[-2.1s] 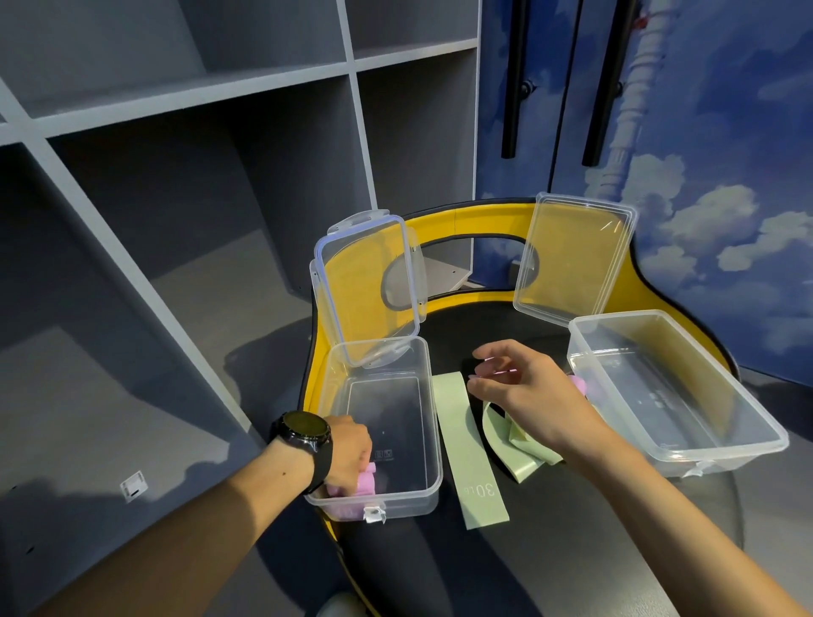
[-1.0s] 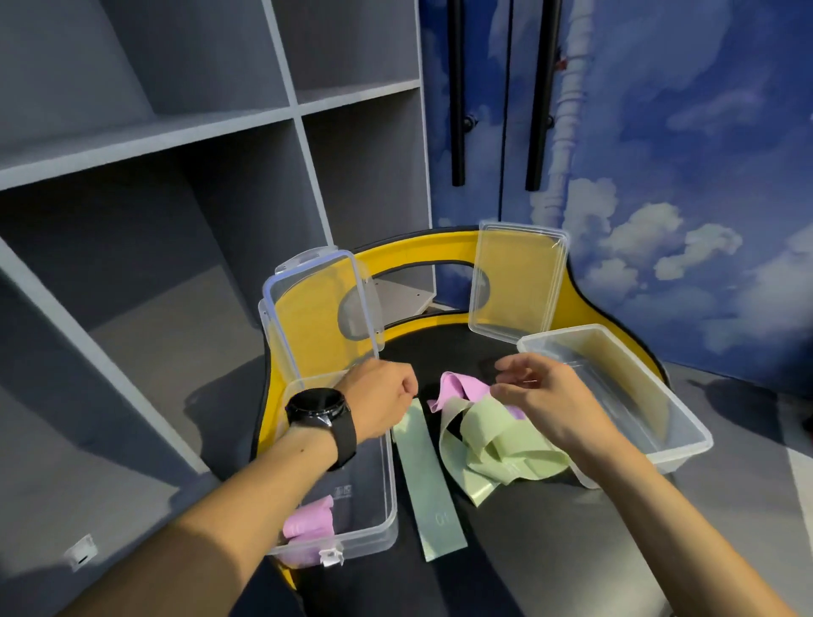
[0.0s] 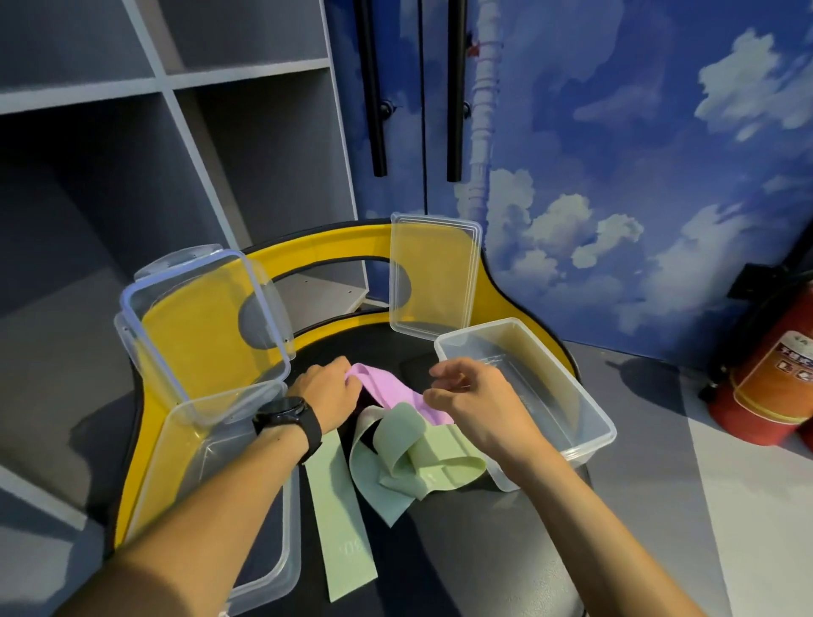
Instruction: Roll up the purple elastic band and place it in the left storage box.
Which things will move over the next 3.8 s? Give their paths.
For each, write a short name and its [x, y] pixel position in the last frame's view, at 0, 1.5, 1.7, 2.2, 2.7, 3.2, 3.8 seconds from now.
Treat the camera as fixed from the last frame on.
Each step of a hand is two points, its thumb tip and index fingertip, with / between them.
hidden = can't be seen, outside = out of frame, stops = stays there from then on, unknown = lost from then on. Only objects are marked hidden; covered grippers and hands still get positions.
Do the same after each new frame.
purple elastic band: [391, 389] [69, 245] [100, 241] [151, 382] hidden hidden hidden
left hand: [350, 370]/[345, 384] [248, 113]/[243, 97] [222, 124]/[217, 119] [243, 379]/[242, 357] [346, 319]/[294, 255] [303, 294]/[322, 313] [350, 292]/[360, 319]
right hand: [425, 389]/[429, 368] [340, 418]/[332, 415] [358, 398]/[353, 385] [382, 223]/[366, 235] [317, 265]/[338, 286] [313, 256]/[318, 250] [318, 220]/[315, 227]

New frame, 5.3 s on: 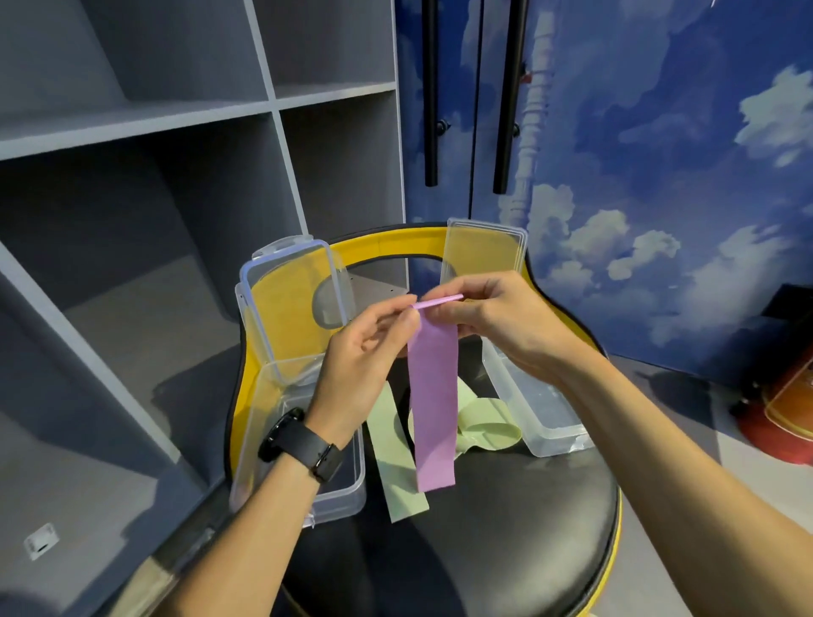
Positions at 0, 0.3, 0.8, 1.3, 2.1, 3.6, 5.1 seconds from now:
left hand: [414, 318]/[421, 295] [422, 331]/[425, 301] [411, 325]/[422, 311] [412, 328]/[428, 319] [418, 329]/[427, 313] [417, 335]/[425, 316] [420, 331]/[419, 314]
right hand: [433, 309]/[421, 307] [431, 324]/[421, 326] [443, 320]/[435, 313] [439, 327]/[433, 324] [443, 331]/[434, 323] [442, 332]/[438, 323] [450, 333]/[442, 323]

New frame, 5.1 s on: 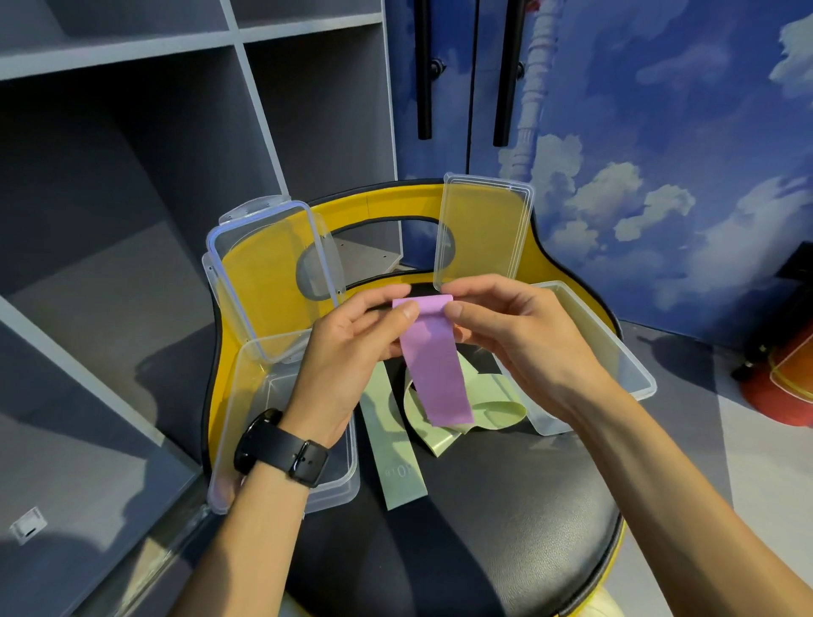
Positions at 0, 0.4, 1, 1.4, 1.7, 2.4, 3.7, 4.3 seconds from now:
purple elastic band: [433, 357] [428, 368] [431, 368] [424, 363] [430, 358] [428, 349] [428, 330] [396, 354]
left hand: [415, 308]/[412, 287] [418, 331]/[424, 300] [416, 332]/[422, 304] [415, 329]/[421, 306] [413, 326]/[418, 304] [415, 335]/[420, 314] [411, 341]/[415, 321] [395, 366]/[397, 346]
right hand: [450, 309]/[440, 297] [443, 315]/[434, 311] [442, 318]/[432, 316] [439, 329]/[433, 307] [438, 336]/[430, 318] [440, 346]/[432, 317] [444, 334]/[442, 312] [398, 368]/[399, 346]

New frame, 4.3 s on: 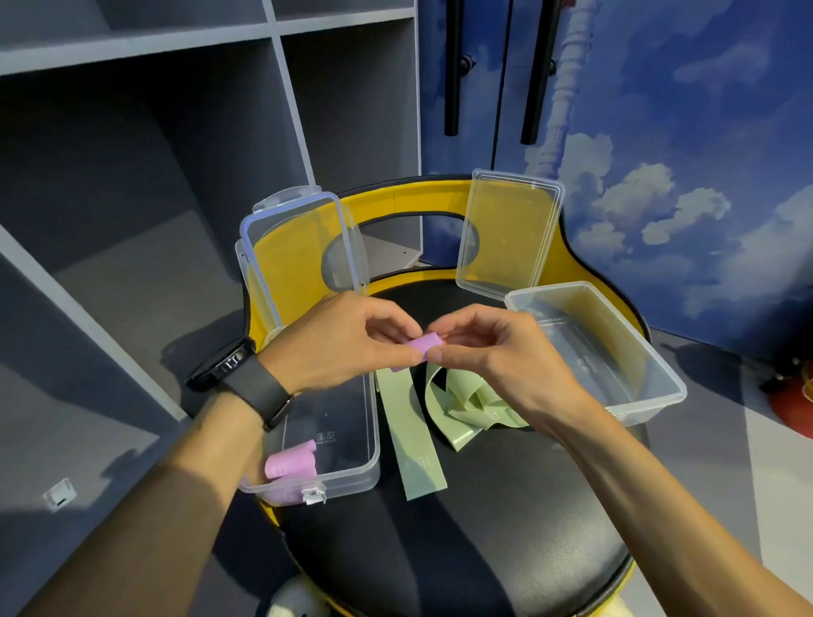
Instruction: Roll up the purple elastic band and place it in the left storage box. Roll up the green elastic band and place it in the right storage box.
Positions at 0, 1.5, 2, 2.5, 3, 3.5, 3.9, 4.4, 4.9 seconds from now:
purple elastic band: [424, 345] [300, 438] [294, 438] stops
green elastic band: [410, 433] [410, 433] [410, 433] [410, 433] [410, 433] [423, 421] [417, 354] [444, 319] [428, 328]
left hand: [425, 356]/[426, 336] [293, 432]/[297, 434] [291, 428]/[304, 425] [413, 333]/[410, 349] [398, 371]/[422, 364] [396, 353]/[408, 361] [427, 300]/[438, 307] [409, 267]/[412, 286] [412, 296]/[417, 310]
right hand: [428, 358]/[429, 337] [381, 381]/[382, 373] [390, 378]/[390, 369] [504, 355]/[506, 354] [526, 353]/[526, 353] [482, 373]/[484, 364] [415, 399]/[434, 335] [510, 333]/[498, 319] [456, 327]/[436, 341]

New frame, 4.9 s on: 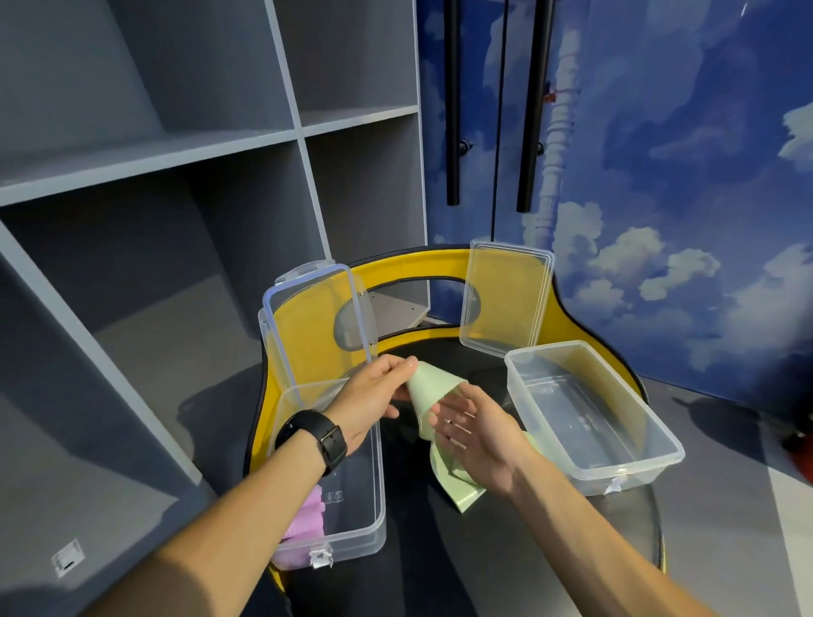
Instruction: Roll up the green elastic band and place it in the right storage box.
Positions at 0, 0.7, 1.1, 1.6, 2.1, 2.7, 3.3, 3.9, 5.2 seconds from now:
green elastic band: [429, 391] [445, 387] [440, 352] [428, 297] [424, 284] [432, 318] [429, 335] [443, 343] [450, 446]
left hand: [415, 360]/[419, 372] [425, 296]/[436, 316] [430, 259]/[436, 269] [409, 169]/[418, 170] [398, 142]/[408, 144] [403, 236]/[418, 243] [435, 400]/[418, 392] [422, 235]/[428, 220] [429, 354]/[436, 341]
right hand: [456, 388]/[438, 402] [440, 342]/[425, 339] [437, 329]/[424, 329] [427, 390]/[415, 368] [432, 398]/[419, 384] [484, 353]/[466, 347] [448, 252]/[441, 239] [438, 249]/[429, 246] [463, 354]/[458, 346]

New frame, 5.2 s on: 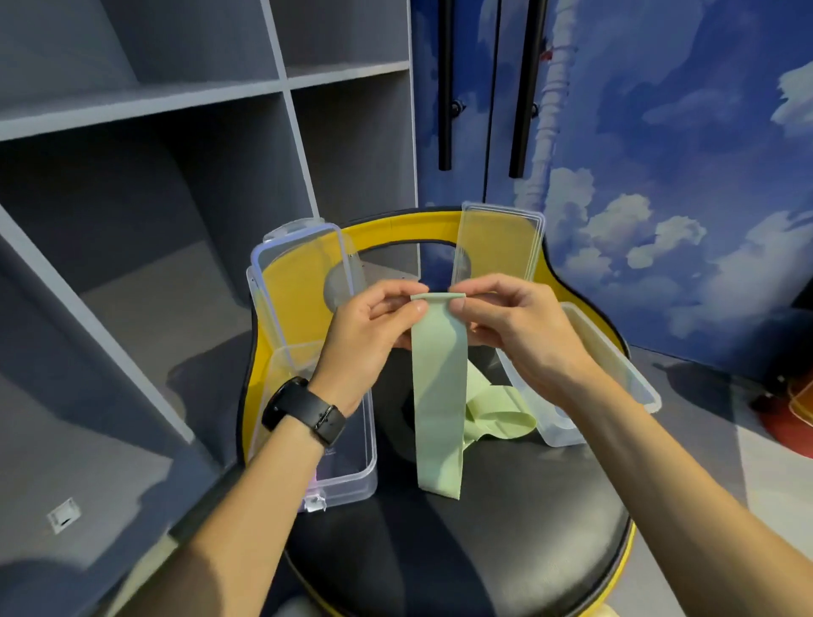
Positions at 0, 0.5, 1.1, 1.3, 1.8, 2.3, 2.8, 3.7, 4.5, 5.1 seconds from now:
green elastic band: [440, 388] [434, 394] [432, 395] [434, 394] [433, 389] [441, 380] [437, 375] [431, 377] [438, 377] [427, 376]
left hand: [420, 304]/[427, 291] [420, 324]/[425, 312] [416, 326]/[423, 317] [420, 325]/[428, 315] [423, 320]/[428, 303] [424, 322]/[433, 305] [424, 320]/[426, 297] [431, 328]/[436, 305] [427, 328]/[433, 300] [423, 323]/[426, 300]
right hand: [454, 303]/[448, 296] [450, 325]/[444, 315] [443, 326]/[439, 318] [445, 322]/[442, 320] [443, 323]/[443, 313] [447, 320]/[444, 308] [444, 324]/[445, 300] [447, 320]/[443, 312] stops

